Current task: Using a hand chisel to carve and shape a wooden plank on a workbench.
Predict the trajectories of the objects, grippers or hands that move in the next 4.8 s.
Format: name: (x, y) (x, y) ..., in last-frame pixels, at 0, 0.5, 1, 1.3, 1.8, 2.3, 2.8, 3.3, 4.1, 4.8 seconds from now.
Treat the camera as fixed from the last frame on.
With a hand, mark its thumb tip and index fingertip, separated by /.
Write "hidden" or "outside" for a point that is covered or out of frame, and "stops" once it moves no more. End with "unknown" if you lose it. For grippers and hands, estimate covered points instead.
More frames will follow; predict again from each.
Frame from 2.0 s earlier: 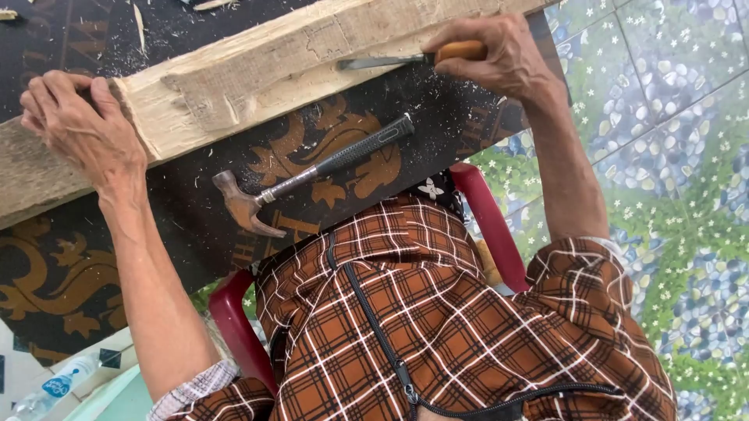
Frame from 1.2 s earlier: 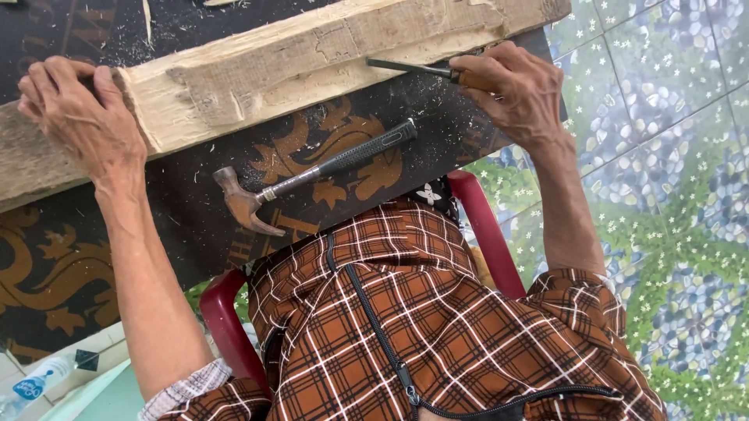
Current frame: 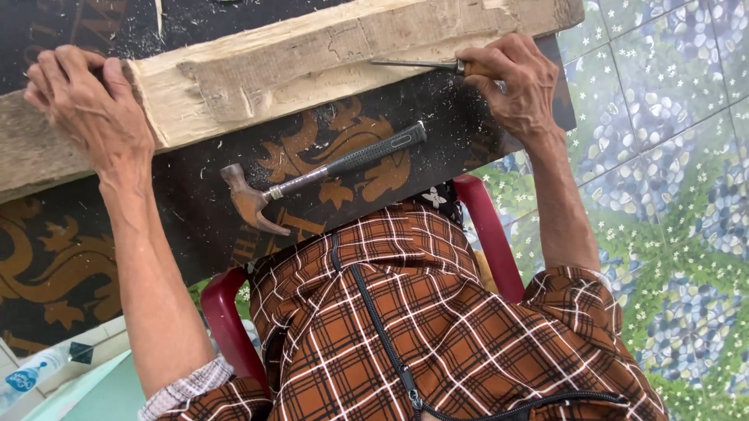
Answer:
chisel with orange wooden handle: (448, 67) (429, 71) (449, 72) (422, 76) (448, 69) (446, 67) (454, 77) (421, 83) (443, 75) (423, 90)
right hand: (463, 75)/(468, 53) (447, 71)/(446, 56) (467, 78)/(470, 56) (440, 82)/(438, 65) (467, 76)/(469, 58) (464, 73)/(466, 52) (476, 85)/(472, 67) (443, 87)/(440, 76) (466, 80)/(464, 68) (445, 95)/(442, 81)

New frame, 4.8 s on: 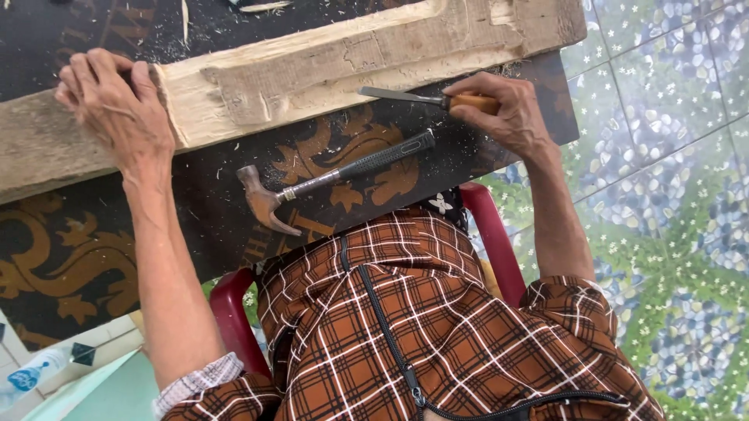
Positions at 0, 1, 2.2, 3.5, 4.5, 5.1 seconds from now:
chisel with orange wooden handle: (433, 101) (400, 106) (386, 102) (372, 110) (365, 102) (360, 79)
left hand: (139, 60)/(124, 70) (136, 62)/(123, 73) (131, 61)/(125, 77) (139, 61)/(126, 76) (129, 53)/(102, 31) (143, 64)/(130, 77)
right hand: (454, 106)/(451, 92) (419, 113)/(419, 97) (407, 106)/(402, 92) (389, 120)/(385, 104) (389, 102)/(385, 100) (376, 72)/(375, 71)

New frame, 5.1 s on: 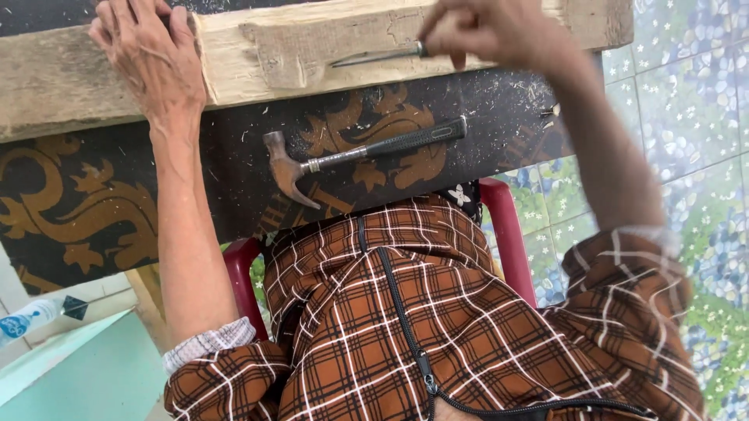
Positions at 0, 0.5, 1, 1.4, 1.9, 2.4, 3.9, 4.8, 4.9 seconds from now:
chisel with orange wooden handle: (405, 53) (416, 86) (401, 76) (417, 84) (407, 88) (402, 86) (402, 101) (430, 90) (436, 80)
left hand: (176, 8)/(161, 19) outside (176, 1)/(160, 13) outside/(158, 7) outside outside/(161, 11) outside (178, 3)/(163, 15) (178, 3)/(161, 14)
right hand: (424, 46)/(421, 46) (439, 91)/(437, 80) (426, 74)/(420, 71) (439, 85)/(436, 77) (426, 98)/(423, 83) (424, 94)/(421, 86) (418, 117)/(418, 103) (443, 111)/(455, 87) (450, 101)/(466, 80)

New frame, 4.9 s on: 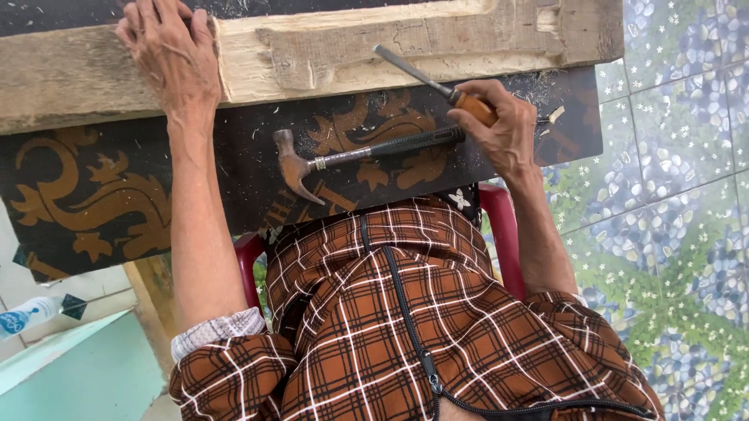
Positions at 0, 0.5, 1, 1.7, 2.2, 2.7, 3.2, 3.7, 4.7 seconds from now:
chisel with orange wooden handle: (439, 88) (438, 86) (438, 83) (465, 76) (482, 101) (462, 97) (483, 90) (498, 97) (498, 106)
right hand: (452, 108)/(467, 88) (450, 104)/(459, 90) (452, 101)/(459, 87) (481, 95)/(484, 87) (497, 119)/(504, 98) (477, 114)/(481, 94) (497, 104)/(504, 87) (510, 113)/(517, 97) (508, 122)/(517, 109)

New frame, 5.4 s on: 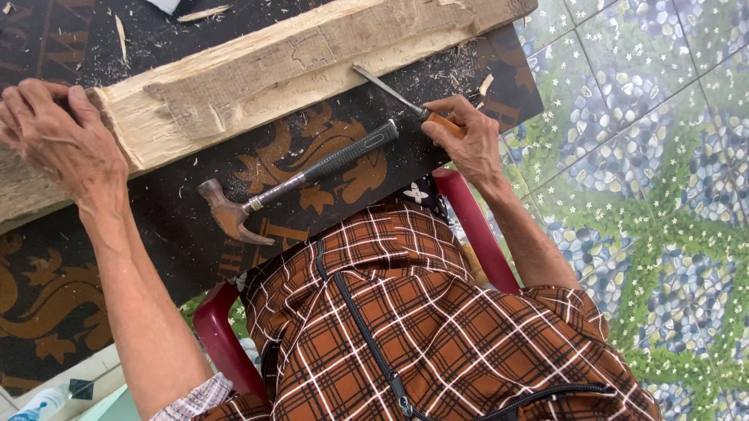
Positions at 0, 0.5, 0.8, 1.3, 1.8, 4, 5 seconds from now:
chisel with orange wooden handle: (412, 106) (419, 107) (415, 107) (409, 105) (411, 108) (465, 96) (409, 78)
right hand: (426, 122)/(429, 107) (437, 127)/(435, 106) (434, 132)/(429, 109) (427, 130)/(423, 107) (428, 132)/(423, 110) (472, 121)/(472, 105) (425, 92)/(422, 72)

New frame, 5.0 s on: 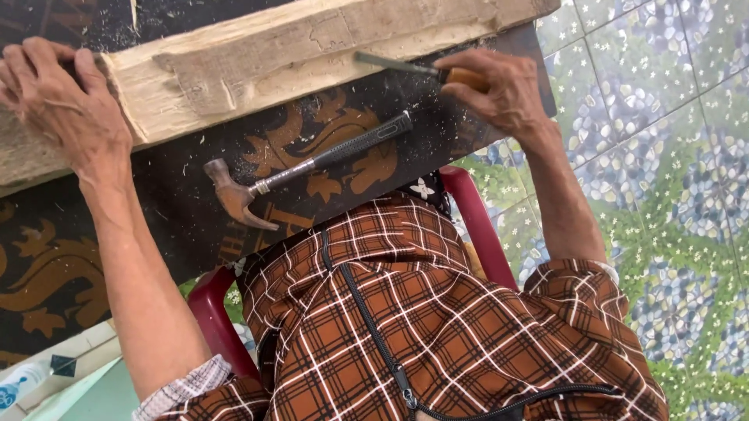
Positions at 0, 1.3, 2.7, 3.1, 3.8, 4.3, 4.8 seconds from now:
chisel with orange wooden handle: (427, 71) (384, 78) (368, 64) (369, 61) (368, 55) stops
left hand: (83, 44)/(66, 64) (80, 48)/(65, 65) (81, 47)/(69, 67) (80, 48)/(69, 66) (81, 45)/(62, 49) (80, 48)/(30, 24) (80, 49)/(51, 43)
right hand: (442, 86)/(440, 66) (404, 79)/(395, 72) (390, 63)/(384, 49) (394, 59)/(386, 46) (389, 56)/(377, 40) (382, 50)/(372, 40) (391, 51)/(376, 40)

